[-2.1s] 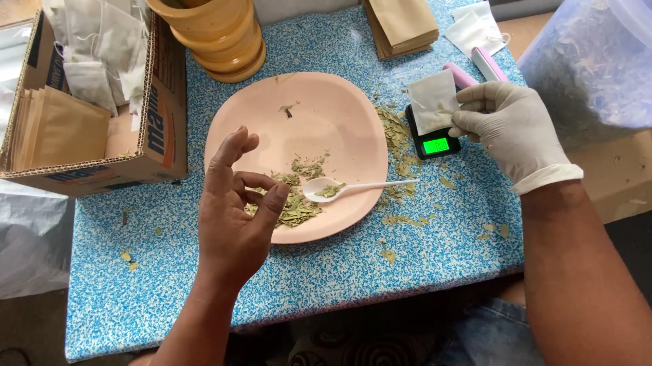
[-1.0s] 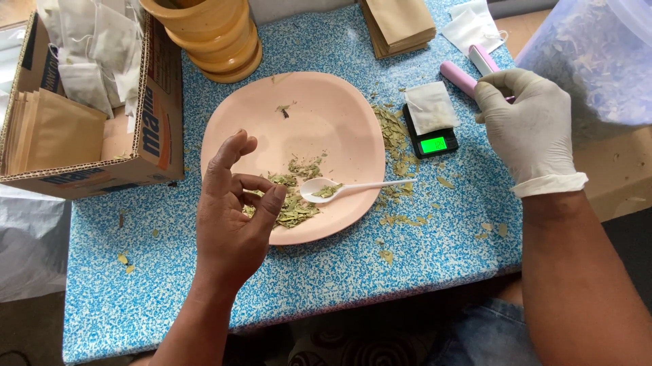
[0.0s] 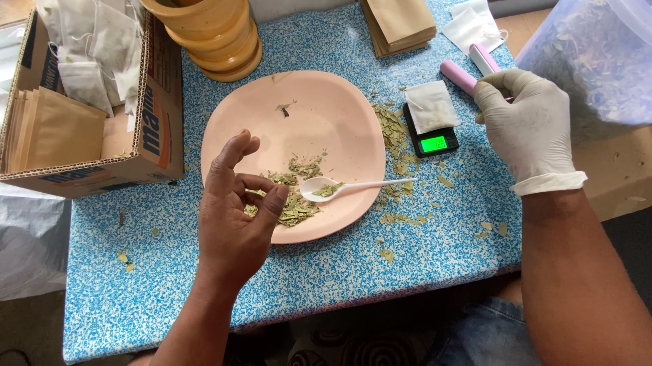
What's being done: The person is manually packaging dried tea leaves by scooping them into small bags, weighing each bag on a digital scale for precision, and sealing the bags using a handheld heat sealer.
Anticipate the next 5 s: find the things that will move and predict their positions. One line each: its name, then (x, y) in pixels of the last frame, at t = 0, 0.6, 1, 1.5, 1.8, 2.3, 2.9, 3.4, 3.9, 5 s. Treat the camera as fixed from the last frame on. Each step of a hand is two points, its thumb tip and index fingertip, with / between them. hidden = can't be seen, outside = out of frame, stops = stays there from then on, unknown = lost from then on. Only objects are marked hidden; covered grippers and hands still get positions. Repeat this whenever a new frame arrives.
white filled tea bag: (431, 106) (431, 106) (431, 106) (431, 106) (429, 107) (425, 101) (284, 152) (262, 174) stops
left hand: (282, 190)/(249, 137) (283, 192)/(252, 140) (284, 192)/(253, 140) (283, 192)/(252, 140) (282, 192)/(251, 140) (278, 190)/(250, 140) (279, 187)/(264, 145) (264, 184)/(259, 168) (263, 182)/(255, 184) (265, 184)/(256, 186)
right hand: (479, 85)/(471, 92) (480, 86)/(470, 94) (477, 86)/(470, 92) (454, 107)/(456, 101) (448, 107)/(451, 98) (451, 100)/(447, 76) (322, 170)/(319, 138) (369, 136)/(363, 99) (450, 120)/(420, 90) (458, 104)/(442, 72)

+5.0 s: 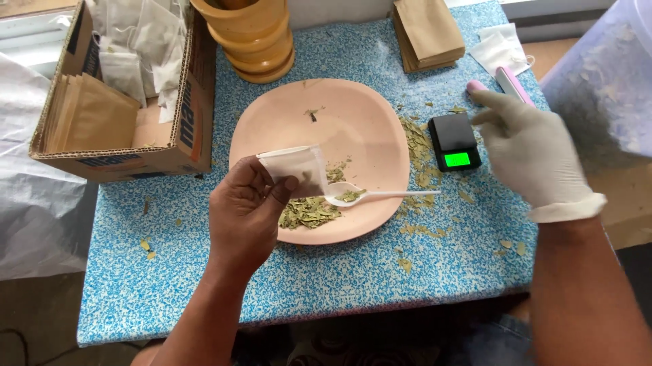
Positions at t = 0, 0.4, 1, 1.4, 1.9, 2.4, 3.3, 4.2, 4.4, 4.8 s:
white filled tea bag: (295, 173) (296, 173) (298, 174) (299, 176) (333, 185) (334, 191) (342, 174) (334, 184) stops
left hand: (295, 182)/(286, 183) (297, 182)/(292, 168) (299, 183)/(293, 169) (301, 184)/(294, 178) (327, 198)/(319, 176) (309, 190)/(308, 178) (288, 184)/(272, 157) (311, 194)/(312, 183) (317, 196)/(315, 184) (346, 209)/(328, 189)
right hand: (487, 120)/(472, 87) (480, 149)/(480, 113) (475, 149)/(476, 115) (492, 128)/(480, 96) (333, 205)/(330, 191) (336, 200)/(331, 205) (349, 197)/(347, 171) (335, 203)/(331, 179) (334, 206)/(327, 183) (339, 204)/(336, 177)

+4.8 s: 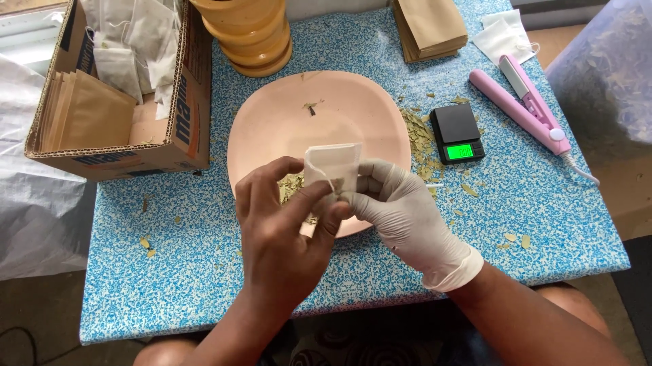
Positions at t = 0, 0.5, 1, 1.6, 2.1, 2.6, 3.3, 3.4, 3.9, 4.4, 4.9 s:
white filled tea bag: (332, 175) (330, 179) (321, 194) (312, 194) (315, 184) (429, 97) (457, 108) stops
left hand: (346, 204)/(328, 184) (341, 222)/(330, 208) (307, 188)/(292, 157) (309, 188)/(294, 161) (323, 194)/(294, 151) (293, 179)/(275, 145) stops
right hand: (340, 199)/(336, 171) (340, 202)/(332, 175) (333, 215)/(326, 184) (332, 215)/(325, 182) (338, 208)/(332, 174) (438, 125)/(443, 94) (470, 125)/(477, 104) (469, 129)/(478, 105) (489, 109)/(487, 101) stops

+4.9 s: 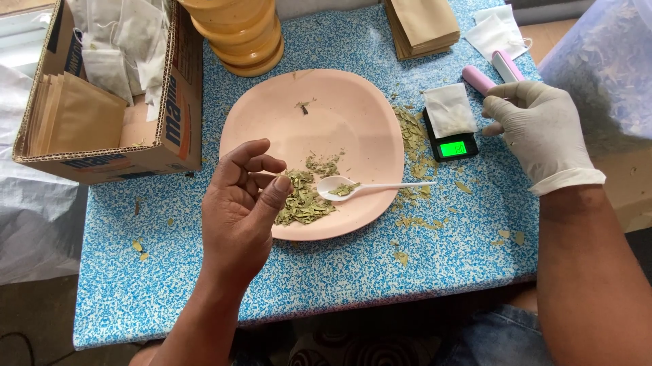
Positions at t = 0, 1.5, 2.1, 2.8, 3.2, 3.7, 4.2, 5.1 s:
white filled tea bag: (449, 110) (449, 110) (447, 112) (363, 146) (237, 233) (278, 179) (279, 172) (286, 179)
pink handheld heat sealer: (500, 75) (500, 75) (500, 75) (500, 75) (500, 75) (500, 75) (511, 95) (320, 180)
left hand: (285, 180)/(269, 147) (286, 181)/(272, 146) (281, 177)/(266, 144) (266, 172)/(270, 149) (247, 213)/(278, 197) (259, 173)/(267, 168) (263, 164)/(272, 162) (275, 176)/(278, 169)
right hand: (483, 105)/(480, 99) (487, 87)/(490, 78) (449, 87)/(436, 71) (380, 109)/(356, 82) (240, 193)/(211, 175) (458, 87)/(476, 62) (495, 116)/(520, 97) (345, 202)/(346, 141)

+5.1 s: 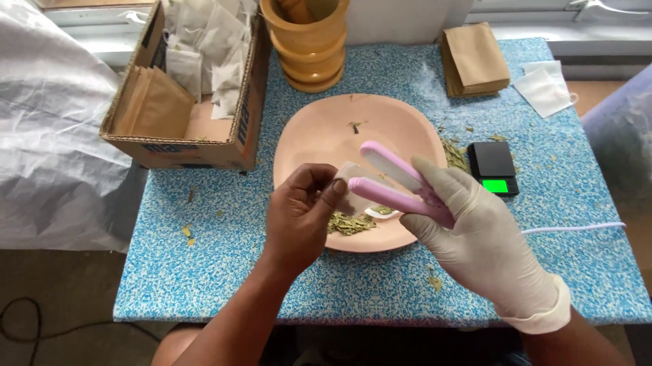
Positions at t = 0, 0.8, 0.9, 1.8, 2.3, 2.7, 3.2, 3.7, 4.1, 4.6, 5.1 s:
white filled tea bag: (352, 189) (358, 201) (357, 201) (359, 205) (357, 193) (361, 190) (359, 188) stops
pink handheld heat sealer: (413, 193) (401, 194) (401, 195) (401, 197) (402, 192) (404, 190) (400, 189) (398, 190) stops
left hand: (344, 184)/(343, 179) (350, 190)/(352, 180) (351, 190)/(353, 180) (353, 192)/(356, 180) (346, 198)/(347, 178) (326, 194)/(327, 177) (330, 194)/(329, 179) (332, 198)/(332, 179) stops
right hand: (405, 218)/(412, 163) (398, 215)/(400, 173) (399, 216)/(401, 173) (397, 217)/(400, 179) (398, 210)/(405, 175) (400, 207)/(405, 170) (402, 205)/(404, 170) (401, 207)/(403, 172) (399, 209)/(401, 173) stops

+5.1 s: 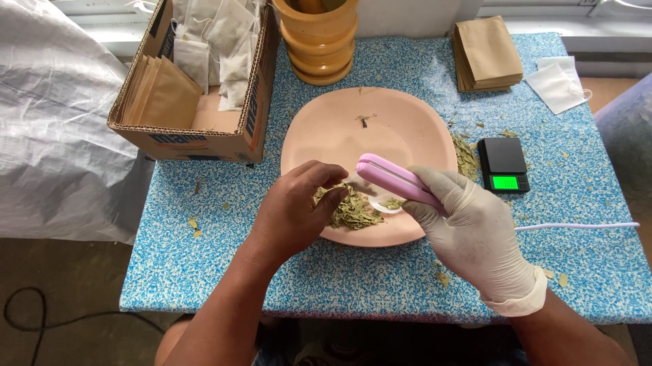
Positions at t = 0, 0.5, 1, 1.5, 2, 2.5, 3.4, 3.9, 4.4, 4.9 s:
white filled tea bag: (366, 186) (364, 186) (364, 186) (363, 188) (362, 188) (361, 188) (359, 190) (359, 191) (359, 192) (360, 199)
left hand: (344, 192)/(344, 174) (344, 194)/(344, 174) (344, 193)/(344, 175) (343, 193)/(345, 176) (345, 193)/(346, 176) (347, 193)/(345, 176) (348, 193)/(348, 177) (348, 195)/(347, 179) (351, 193)/(352, 180) (358, 193)/(363, 178)

